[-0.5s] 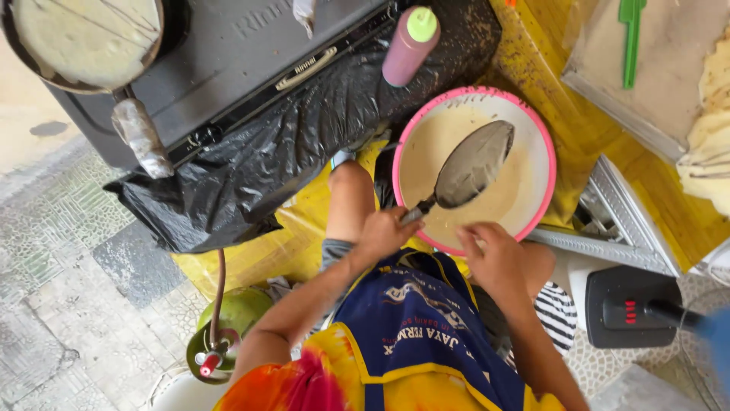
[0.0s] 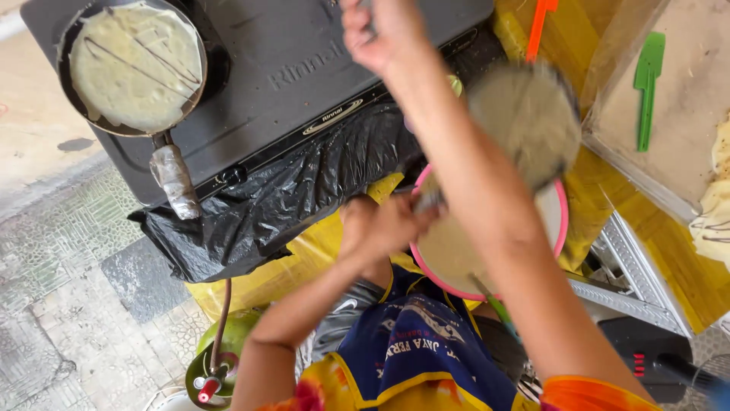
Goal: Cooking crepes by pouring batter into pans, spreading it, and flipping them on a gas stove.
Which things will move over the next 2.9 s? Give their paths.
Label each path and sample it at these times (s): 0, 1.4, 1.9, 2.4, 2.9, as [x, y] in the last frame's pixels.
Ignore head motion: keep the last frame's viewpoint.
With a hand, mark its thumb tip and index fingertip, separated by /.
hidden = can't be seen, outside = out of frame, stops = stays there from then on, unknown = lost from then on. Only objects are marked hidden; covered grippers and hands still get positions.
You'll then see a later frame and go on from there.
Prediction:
batter-coated frying pan with wrapped handle: [522, 126] outside outside outside hidden
dark frying pan with wrapped handle: [365, 16] hidden hidden hidden [286, 129]
left hand: [443, 209]/[429, 220] [376, 206]/[358, 222] [411, 227]/[387, 238] [492, 249]/[475, 226] [356, 260]/[350, 262]

